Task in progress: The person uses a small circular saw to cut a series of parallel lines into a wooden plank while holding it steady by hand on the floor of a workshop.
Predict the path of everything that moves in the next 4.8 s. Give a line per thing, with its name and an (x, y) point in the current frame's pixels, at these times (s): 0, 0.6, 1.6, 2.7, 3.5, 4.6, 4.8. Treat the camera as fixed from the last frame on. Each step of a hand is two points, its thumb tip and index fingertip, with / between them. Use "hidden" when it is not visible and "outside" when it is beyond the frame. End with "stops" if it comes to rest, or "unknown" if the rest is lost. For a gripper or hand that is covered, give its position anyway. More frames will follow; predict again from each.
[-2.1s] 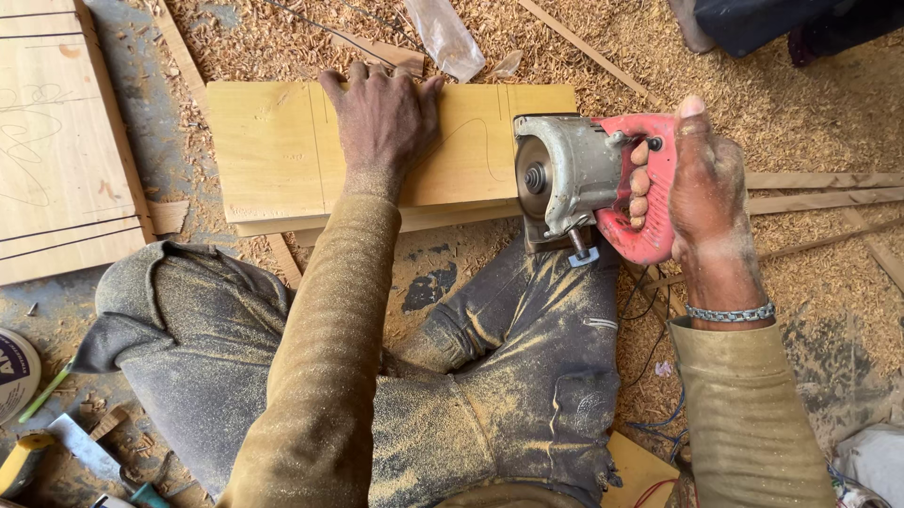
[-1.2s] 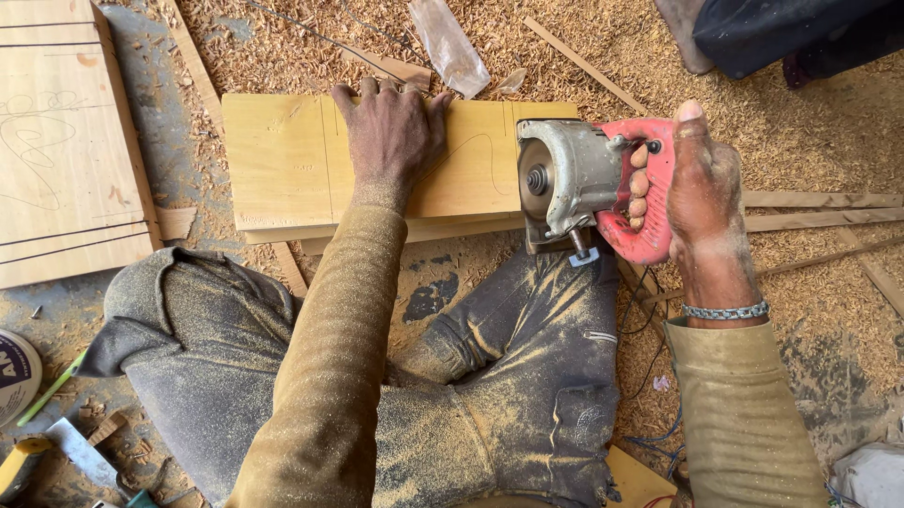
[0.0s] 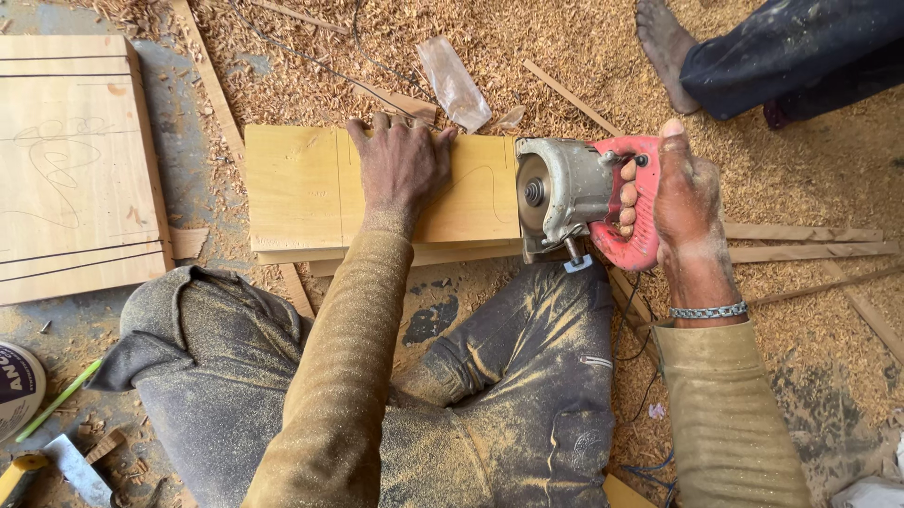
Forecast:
small circular saw with red handle: (588, 198) (582, 185) (581, 175) (580, 167) (577, 160) (572, 93) (585, 98)
left hand: (449, 128)/(417, 143) (446, 132)/(418, 137) (449, 132)/(417, 120) (451, 132)/(416, 122) (451, 132)/(418, 123) (446, 139)/(416, 152) (442, 139)/(409, 151)
right hand: (681, 118)/(606, 152) (679, 108)/(605, 139) (676, 93)/(604, 127) (673, 86)/(603, 121) (670, 70)/(601, 110) outside/(600, 44) (681, 6)/(622, 57)

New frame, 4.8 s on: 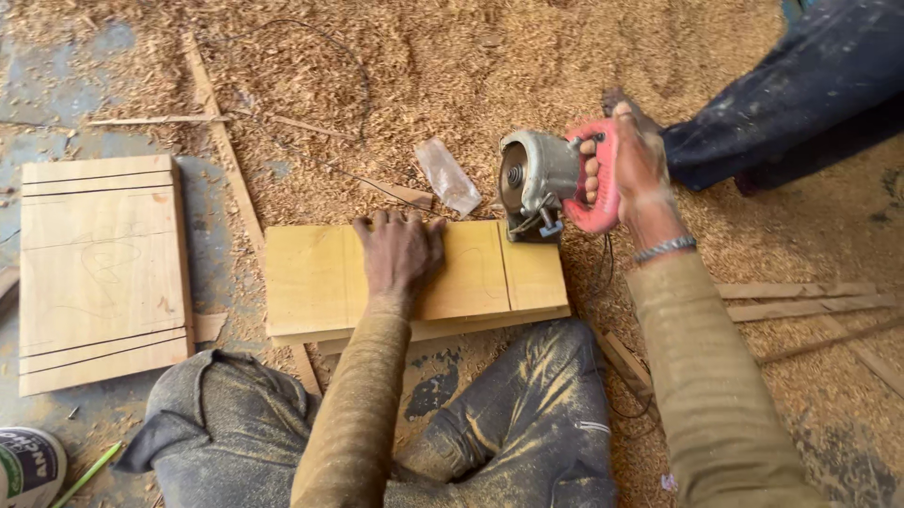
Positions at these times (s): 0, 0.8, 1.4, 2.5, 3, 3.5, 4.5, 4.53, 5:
small circular saw with red handle: (559, 176) (601, 332) (591, 330) (577, 296) (572, 273) (567, 251) (569, 216) (572, 222) (614, 287)
yellow wooden plank: (417, 274) (406, 273) (399, 279) (399, 275) (404, 275) (401, 274) stops
left hand: (441, 219)/(415, 229) (436, 223)/(430, 206) (443, 222)/(419, 227) (448, 224)/(420, 228) (450, 224)/(422, 230) (448, 225)/(423, 228) (439, 217)/(416, 212) stops
right hand: (626, 101)/(586, 142) (673, 281)/(617, 298) (656, 280)/(619, 310) (647, 239)/(603, 264) (639, 214)/(586, 233) (630, 184)/(587, 212) (636, 145)/(590, 178) (638, 152)/(590, 185) (690, 232)/(638, 255)

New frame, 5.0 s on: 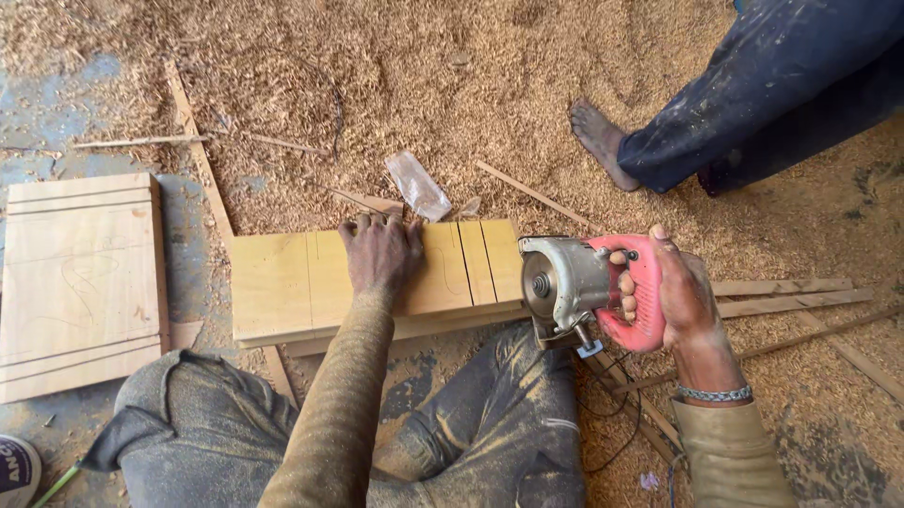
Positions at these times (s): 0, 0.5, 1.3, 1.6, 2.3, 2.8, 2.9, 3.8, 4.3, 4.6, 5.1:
small circular saw with red handle: (589, 286) (582, 320) (574, 314) (578, 309) (560, 306) stops
yellow wooden plank: (377, 277) (375, 277) (369, 271) (368, 267) (363, 262) (370, 262) stops
right hand: (661, 226)/(612, 252) (649, 262)/(604, 288) (638, 253)/(606, 289) (639, 248)/(604, 281) (616, 245)/(589, 281) (611, 233)/(586, 273) (610, 237)/(581, 271) (614, 246)/(586, 276) (608, 253)/(577, 266) (611, 250)/(587, 276) (608, 252)/(585, 280)

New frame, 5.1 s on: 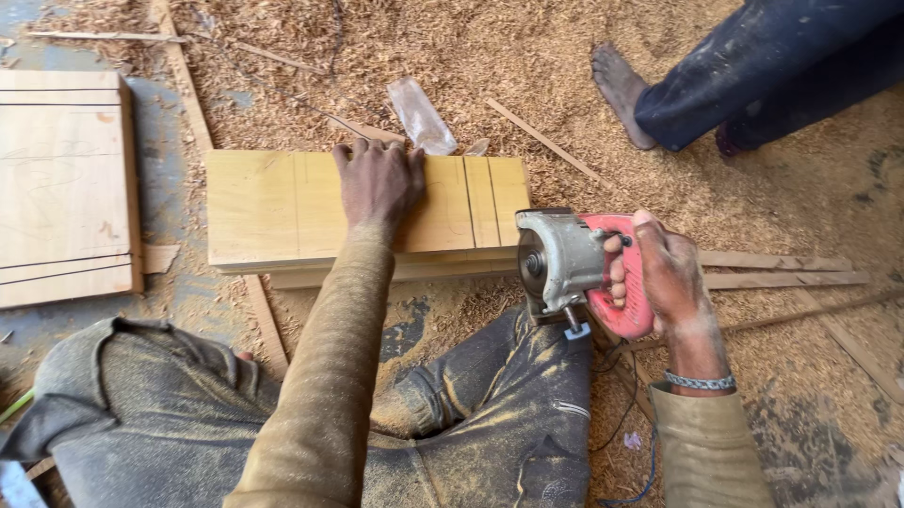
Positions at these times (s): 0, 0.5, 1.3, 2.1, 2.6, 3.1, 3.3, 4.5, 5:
small circular saw with red handle: (581, 265) (580, 267) (583, 267) (581, 266) (582, 266) (582, 264) (582, 265) (601, 363) (612, 370)
left hand: (419, 150)/(396, 166) (422, 145)/(397, 169) (421, 144)/(397, 161) (419, 141)/(395, 158) (419, 142)/(396, 159) (418, 139)/(393, 156) (416, 138)/(391, 155) (406, 138)/(380, 144) (407, 138)/(377, 150)
right hand: (642, 215)/(609, 244) (645, 209)/(612, 244) (651, 209)/(617, 245) (651, 207)/(615, 242) (651, 207)/(611, 239) (650, 208)/(612, 241) (650, 211)/(613, 242) (668, 385)/(635, 354) (676, 393)/(650, 367)

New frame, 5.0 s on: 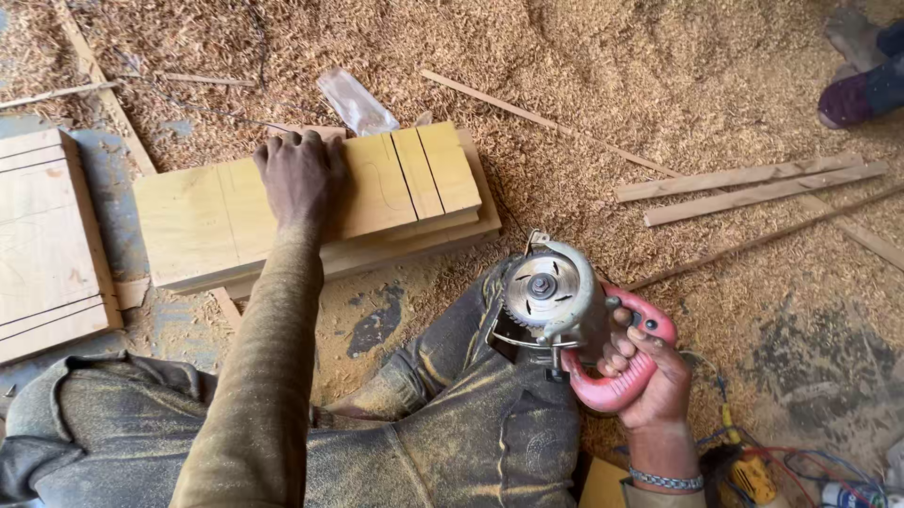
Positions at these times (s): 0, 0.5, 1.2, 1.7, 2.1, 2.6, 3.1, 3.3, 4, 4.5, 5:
small circular saw with red handle: (576, 320) (580, 327) (580, 323) (581, 320) (581, 317) (577, 316) (577, 319) (562, 318) (485, 265) (475, 265) (471, 260)
yellow wooden plank: (311, 200) (311, 202) (301, 216) (300, 213) (303, 208) (308, 215) (317, 214) (320, 219) stops
left hand: (336, 136)/(316, 154) (373, 174)/(337, 133) (343, 267)/(272, 196) (370, 278)/(346, 279) (318, 224)/(257, 195) (309, 223)/(272, 191) (349, 168)/(317, 169) (349, 167)/(320, 164) (350, 167)/(335, 164) (358, 173)/(337, 174) (357, 172)/(336, 168)
right hand: (639, 331)/(619, 311) (645, 344)/(615, 312) (645, 342)/(618, 318) (646, 339)/(621, 317) (646, 336)/(625, 318) (634, 335)/(613, 313) (637, 329)/(609, 307) (623, 318)/(597, 305) (551, 211)/(503, 236) (522, 206)/(496, 228) (517, 189)/(493, 228)

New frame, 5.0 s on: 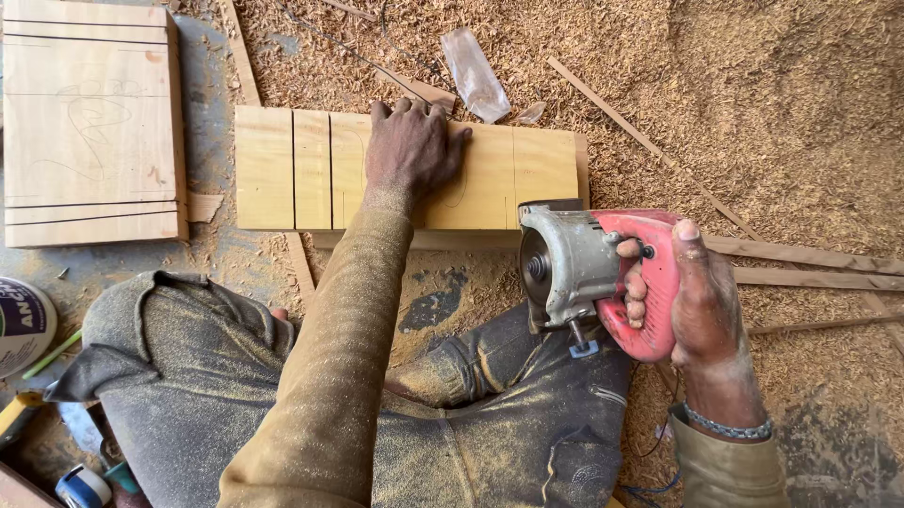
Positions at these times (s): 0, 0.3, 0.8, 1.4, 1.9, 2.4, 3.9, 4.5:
small circular saw with red handle: (596, 274) (592, 266) (591, 261) (592, 262) (592, 261) (591, 257) (589, 245) (589, 239)
left hand: (468, 127)/(437, 112) (471, 127)/(436, 109) (472, 132)/(437, 119) (472, 135)/(437, 124) (472, 136)/(439, 117) (475, 139)/(438, 118) stops
right hand: (694, 221)/(627, 245) (693, 210)/(627, 239) (694, 203)/(622, 228) (689, 203)/(623, 228) (691, 202)/(625, 232) (690, 197)/(632, 233) (690, 174)/(611, 196) (687, 168)/(612, 191)

